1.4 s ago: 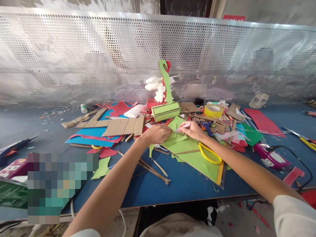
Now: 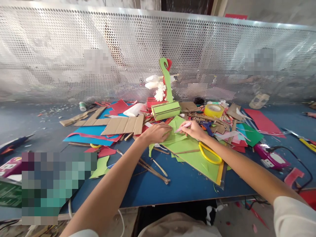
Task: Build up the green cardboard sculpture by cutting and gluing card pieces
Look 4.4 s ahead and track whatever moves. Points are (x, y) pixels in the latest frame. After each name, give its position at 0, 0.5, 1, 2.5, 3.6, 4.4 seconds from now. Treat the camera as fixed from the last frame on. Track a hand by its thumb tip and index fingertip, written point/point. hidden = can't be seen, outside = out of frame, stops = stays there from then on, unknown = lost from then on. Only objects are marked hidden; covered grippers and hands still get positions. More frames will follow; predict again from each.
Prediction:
green card strip: (175, 136) (175, 136) (175, 136) (175, 136) (175, 136) (172, 129)
left hand: (169, 133)/(173, 131) (169, 133)/(173, 131) (169, 135)/(173, 133) (171, 135)/(174, 132) (169, 129)/(170, 127) (168, 126)/(171, 125)
right hand: (180, 128)/(180, 129) (180, 128)/(180, 129) (180, 127)/(180, 128) (181, 128)/(180, 130) (185, 129)/(178, 129) (182, 133)/(173, 132)

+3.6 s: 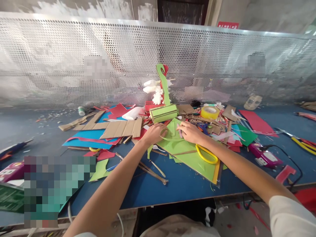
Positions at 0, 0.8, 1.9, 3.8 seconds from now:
yellow and orange scissors: (201, 152) (201, 152) (201, 152) (185, 139)
green card strip: (172, 136) (170, 131) (165, 123) (159, 115)
left hand: (166, 131)/(168, 130) (166, 129)/(169, 127) (163, 123)/(161, 125) (165, 117)/(159, 118)
right hand: (182, 131)/(176, 132) (179, 135)/(171, 134) (190, 125)/(185, 123) (178, 141)/(179, 138)

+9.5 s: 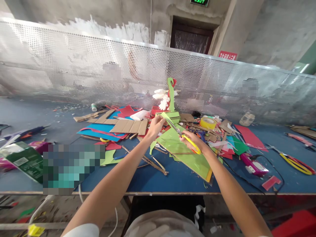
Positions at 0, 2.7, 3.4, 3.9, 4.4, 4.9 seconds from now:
yellow and orange scissors: (185, 138) hidden (182, 143) (180, 152) stops
green card strip: (167, 118) (169, 121) (166, 121) (168, 122) (174, 133) (175, 133)
left hand: (166, 119)/(164, 121) (168, 119)/(166, 122) (164, 117)/(161, 119) (170, 121)/(166, 123) (174, 130)/(172, 130) (172, 128)/(175, 130)

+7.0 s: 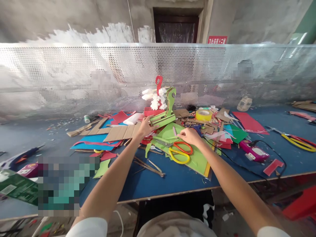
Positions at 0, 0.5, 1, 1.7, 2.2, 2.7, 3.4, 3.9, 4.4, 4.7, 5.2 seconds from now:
green cardboard sculpture: (164, 115) (165, 116) (167, 118) (167, 121) (164, 118) (165, 118) stops
blue hot glue gun: (197, 130) (197, 130) hidden hidden (198, 124) (193, 117) (182, 125) (180, 125) (178, 127) (177, 127) (176, 128)
left hand: (159, 126)/(154, 116) (160, 129)/(155, 117) (161, 131)/(156, 118) (160, 134)/(157, 120) (160, 131)/(154, 119) unknown
right hand: (177, 135)/(182, 140) (177, 136)/(181, 139) (177, 137)/(182, 140) (187, 131)/(192, 133) (196, 125)/(201, 129) (190, 122)/(192, 123) (179, 126)/(182, 127) (177, 127)/(182, 126) (175, 129)/(179, 128) stops

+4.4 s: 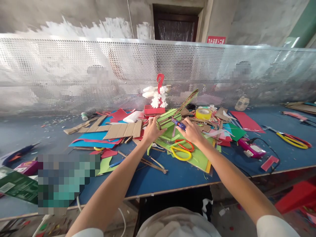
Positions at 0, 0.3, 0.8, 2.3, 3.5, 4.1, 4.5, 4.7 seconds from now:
green cardboard sculpture: (170, 117) (170, 116) (170, 116) (171, 117) (169, 117) (169, 116) (167, 112) (166, 111)
blue hot glue gun: (180, 125) (179, 125) (178, 126) (174, 128) (181, 122) (189, 117) (192, 118) hidden
left hand: (166, 129)/(160, 116) (166, 129)/(160, 116) (166, 129)/(160, 116) (165, 129)/(160, 117) (166, 128)/(159, 117) (166, 128)/(159, 116) (163, 125)/(156, 115) (163, 123)/(155, 115)
right hand: (177, 127)/(180, 126) (176, 126)/(181, 126) (174, 127)/(179, 127) (171, 129)/(175, 129) (177, 123)/(179, 125) (182, 122)/(185, 125) (184, 125)/(190, 125) unknown

